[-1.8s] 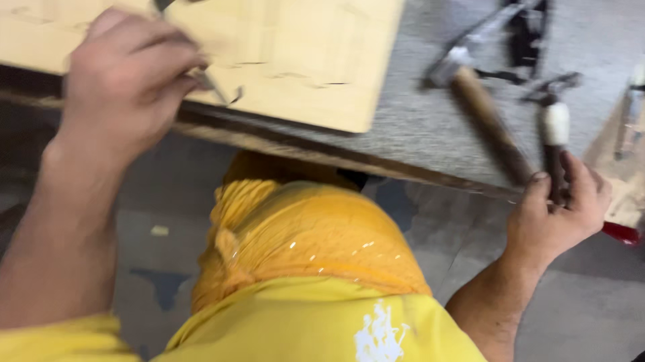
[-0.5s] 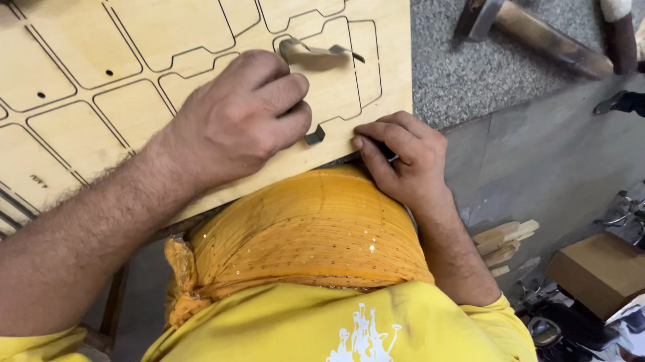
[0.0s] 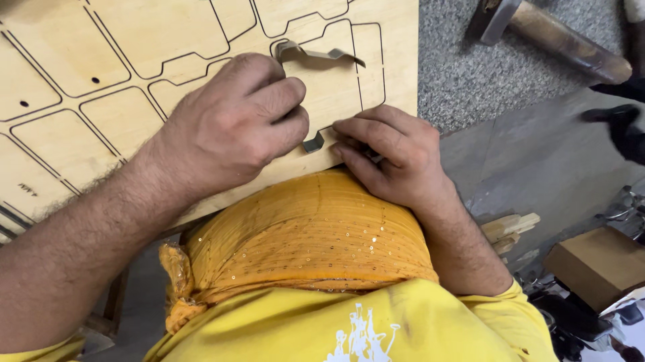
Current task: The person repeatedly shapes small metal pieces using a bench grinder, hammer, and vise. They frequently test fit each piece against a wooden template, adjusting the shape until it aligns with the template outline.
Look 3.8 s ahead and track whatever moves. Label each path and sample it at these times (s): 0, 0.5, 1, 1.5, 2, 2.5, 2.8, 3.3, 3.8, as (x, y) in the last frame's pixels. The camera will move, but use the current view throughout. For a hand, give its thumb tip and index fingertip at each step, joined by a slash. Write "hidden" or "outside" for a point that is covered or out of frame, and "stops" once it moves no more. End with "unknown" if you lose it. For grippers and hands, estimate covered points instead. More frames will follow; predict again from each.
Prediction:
bent steel strip: (288, 52) (286, 53) (290, 71) outside outside outside outside outside outside
small hammer with white-taped handle: (636, 12) (636, 12) (636, 12) outside outside outside outside outside outside
left hand: (284, 130)/(293, 117) (285, 130)/(292, 119) (292, 137)/(305, 130) outside outside outside outside outside outside
right hand: (337, 146)/(339, 125) (317, 160)/(316, 146) (415, 144)/(441, 121) (620, 24)/outside (624, 25)/outside outside outside outside (635, 150)/(644, 127)

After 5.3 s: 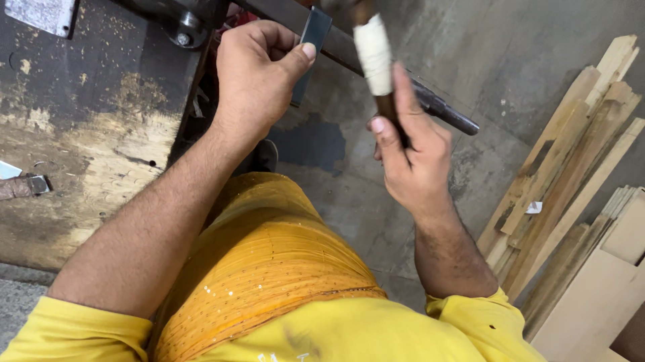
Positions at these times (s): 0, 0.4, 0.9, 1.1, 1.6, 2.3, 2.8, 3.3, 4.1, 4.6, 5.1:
bent steel strip: (313, 38) (314, 39) (313, 37) (313, 37) (313, 32) (188, 209) outside outside outside outside outside
small hammer with white-taped handle: (374, 58) (382, 58) (410, 70) (379, 64) (388, 51) (245, 166) outside outside stops
left hand: (309, 45)/(303, 52) (309, 45)/(303, 53) (309, 45)/(301, 51) (310, 43)/(302, 50) (309, 43)/(301, 49) (195, 234)/(187, 218) outside outside outside outside outside
right hand: (376, 118)/(400, 68) (380, 120)/(407, 69) (389, 129)/(422, 85) (380, 123)/(406, 76) (385, 117)/(410, 67) (261, 209)/(244, 168) (67, 294)/(6, 299) outside outside outside outside

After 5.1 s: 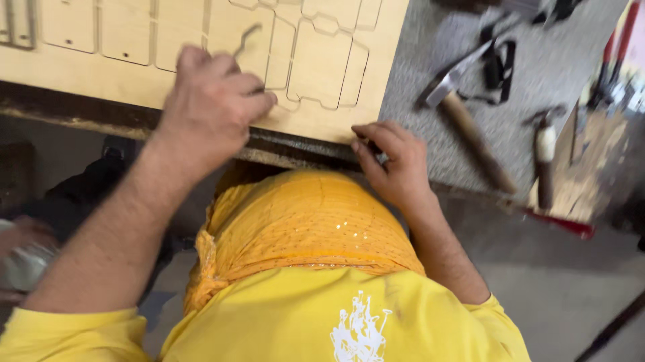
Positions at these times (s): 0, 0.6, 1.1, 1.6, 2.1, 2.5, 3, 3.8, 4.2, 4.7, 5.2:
bent steel strip: (245, 42) (304, 36) (308, 35) (321, 41) (315, 39) (308, 33) (295, 42) (293, 38) (294, 31) (296, 38) (298, 38)
left hand: (260, 98)/(267, 101) (280, 75)/(277, 77) (278, 80)/(274, 74) (278, 78)/(276, 70) (279, 76)/(282, 68) (278, 68)/(291, 64) (301, 45)/(300, 1) (298, 44)/(291, 9) (296, 46)/(288, 18) (297, 61)/(284, 33) (298, 57)/(285, 29)
right hand: (358, 143)/(358, 130) (346, 124)/(348, 115) (344, 117)/(348, 111) (344, 116)/(346, 110) (311, 115)/(318, 91) (296, 108)/(299, 105) (297, 114)/(295, 105) (296, 110)/(292, 98) (324, 56)/(335, 26) (333, 54)/(327, 22) (338, 53)/(330, 26)

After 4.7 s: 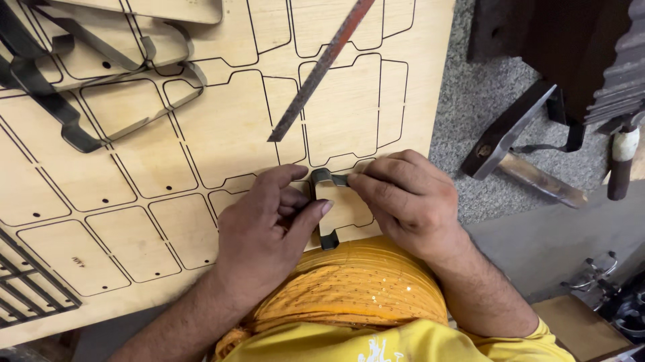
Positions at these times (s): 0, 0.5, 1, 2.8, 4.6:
bent steel strip: (316, 187) (319, 186) (362, 240) hidden hidden
small hammer with white-taped handle: (625, 145) (625, 145) (625, 145) outside outside
left hand: (325, 208)/(300, 173) (325, 204)/(299, 169) (342, 247)/(346, 216) outside outside
right hand: (363, 192)/(351, 175) (369, 187)/(355, 176) (418, 246)/(435, 249) outside outside

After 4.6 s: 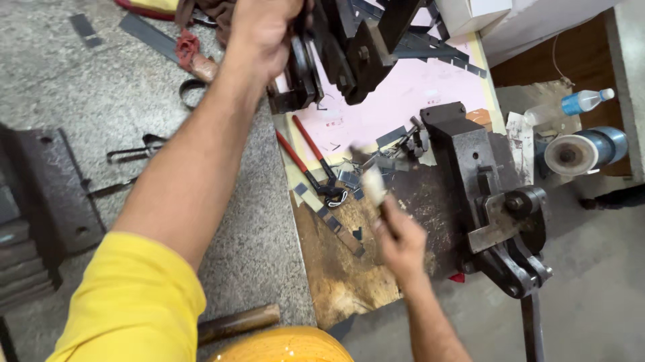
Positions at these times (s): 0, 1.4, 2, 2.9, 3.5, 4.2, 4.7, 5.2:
small hammer with white-taped handle: (374, 187) (249, 274) stops
right hand: (378, 218)/(381, 195) outside outside outside outside outside outside outside

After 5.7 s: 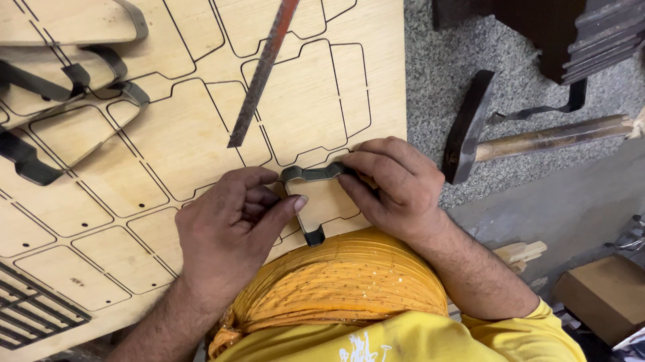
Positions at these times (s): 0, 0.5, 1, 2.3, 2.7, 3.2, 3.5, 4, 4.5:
bent steel strip: (290, 181) (291, 181) (368, 247) outside outside outside outside outside outside
left hand: (296, 199)/(274, 177) (298, 200)/(276, 175) (341, 247)/(348, 228) outside outside outside outside outside outside
right hand: (342, 171)/(347, 156) (343, 170)/(347, 162) (430, 241)/(448, 248) outside outside outside outside outside outside

